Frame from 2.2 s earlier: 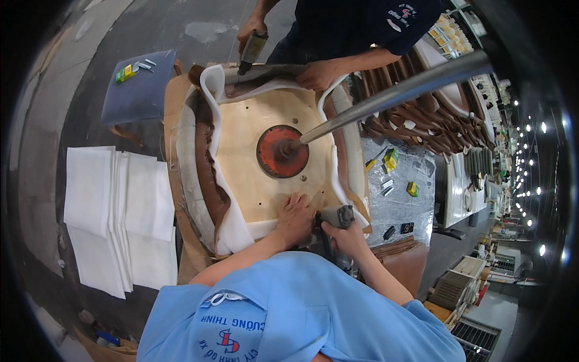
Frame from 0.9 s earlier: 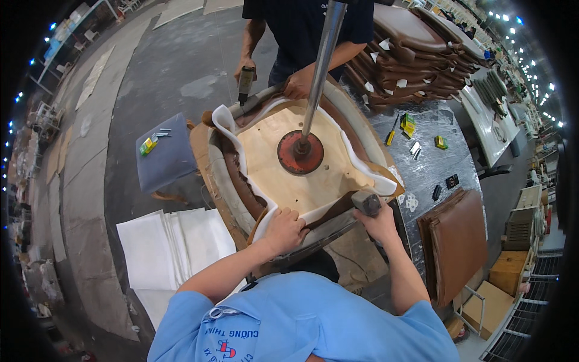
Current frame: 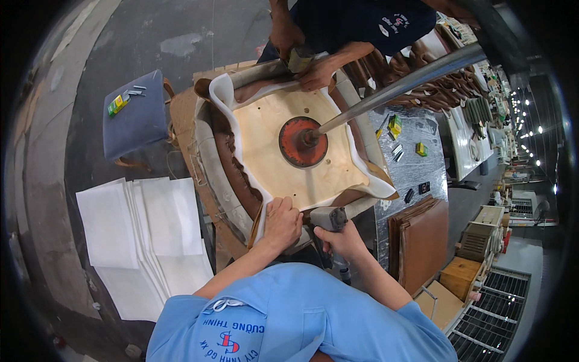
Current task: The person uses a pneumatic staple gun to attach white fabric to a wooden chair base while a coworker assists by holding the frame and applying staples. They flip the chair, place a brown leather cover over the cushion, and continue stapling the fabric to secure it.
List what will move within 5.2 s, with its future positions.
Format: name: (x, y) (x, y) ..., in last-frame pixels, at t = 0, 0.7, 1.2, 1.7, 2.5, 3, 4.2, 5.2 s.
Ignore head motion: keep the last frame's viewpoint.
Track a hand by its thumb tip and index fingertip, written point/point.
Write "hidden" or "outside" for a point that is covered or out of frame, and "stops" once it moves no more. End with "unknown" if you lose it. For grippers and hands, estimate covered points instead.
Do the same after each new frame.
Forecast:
grey pneumatic staple gun: (329, 222) (326, 216) (365, 223) (366, 204) (365, 195) (358, 198) (355, 202) (348, 203)
left hand: (302, 217)/(296, 218) (302, 217)/(297, 219) (332, 204)/(325, 197) (339, 199)/(337, 192) (335, 204)/(329, 198) (335, 200)/(331, 199) (330, 206)/(323, 201) (325, 207)/(318, 202)
right hand: (314, 231)/(317, 227) (309, 222)/(314, 223) (350, 226)/(353, 225) (355, 205)/(355, 203) (350, 199)/(355, 199) (346, 206)/(352, 200) (341, 209)/(344, 205) (335, 209)/(338, 209)

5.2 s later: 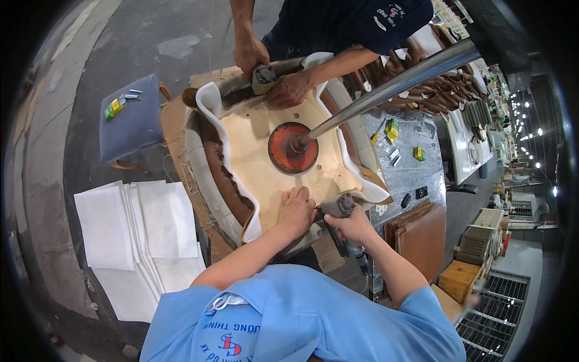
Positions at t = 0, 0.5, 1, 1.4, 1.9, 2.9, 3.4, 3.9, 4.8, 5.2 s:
grey pneumatic staple gun: (339, 211) (334, 214) (332, 218) (331, 217) (325, 217) (321, 220) (321, 225) (325, 238) (380, 229) (391, 201)
left hand: (316, 214)/(309, 208) (312, 215)/(306, 209) (305, 215)/(303, 209) (302, 215)/(302, 210) (302, 211)/(302, 208) (304, 236)/(303, 220) (301, 241)/(302, 224) (297, 245)/(298, 234) (303, 241)/(308, 214) (306, 242)/(318, 216)
right hand: (325, 217)/(329, 216) (321, 222)/(327, 218) (319, 227)/(325, 222) (319, 226)/(323, 222) (314, 228)/(319, 227) (312, 227)/(317, 230) (309, 232)/(313, 231) (310, 244)/(318, 222) (367, 225)/(370, 224) (380, 199)/(382, 199)

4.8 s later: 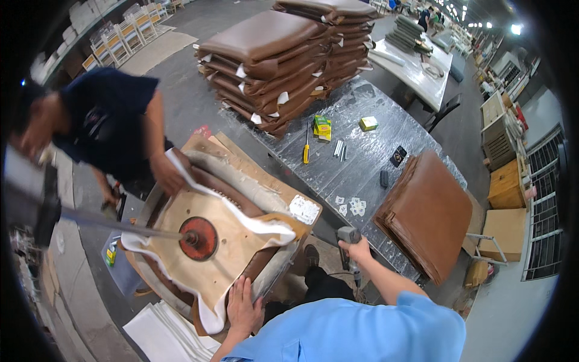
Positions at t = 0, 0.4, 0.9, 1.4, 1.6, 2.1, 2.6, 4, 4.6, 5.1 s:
grey pneumatic staple gun: (349, 241) (354, 201) (351, 192) stops
left hand: (262, 299)/(248, 277) (261, 300)/(251, 278) (262, 302)/(252, 277) (259, 305)/(251, 279) (259, 302)/(249, 280) (242, 295)/(230, 283) (235, 297)/(223, 282) (238, 301)/(227, 287) (233, 298)/(223, 284) (233, 297)/(222, 284)
right hand: (338, 243)/(344, 237) (347, 203)/(351, 200) (348, 188)/(348, 185) (354, 183)/(357, 182) (339, 173)/(343, 168) (275, 196)/(281, 180) (277, 201)/(283, 186) stops

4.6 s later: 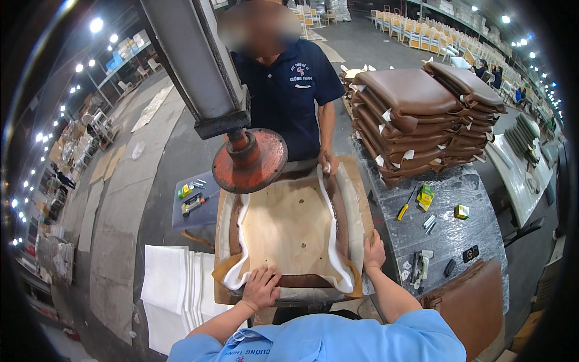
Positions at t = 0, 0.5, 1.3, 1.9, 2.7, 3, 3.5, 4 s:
left hand: (280, 287)/(281, 272) (280, 286)/(280, 271) (282, 284)/(282, 272) (285, 286)/(286, 276) (285, 284)/(284, 281) (285, 285)/(288, 280) (347, 283)/(351, 267) (348, 283)/(351, 262)
right hand: (365, 237)/(375, 227) (365, 236)/(376, 225) (401, 272)/(405, 270) (346, 342)/(347, 344) (356, 340)/(355, 342) (362, 341)/(361, 343) (405, 329)/(408, 327) (437, 301)/(447, 294)

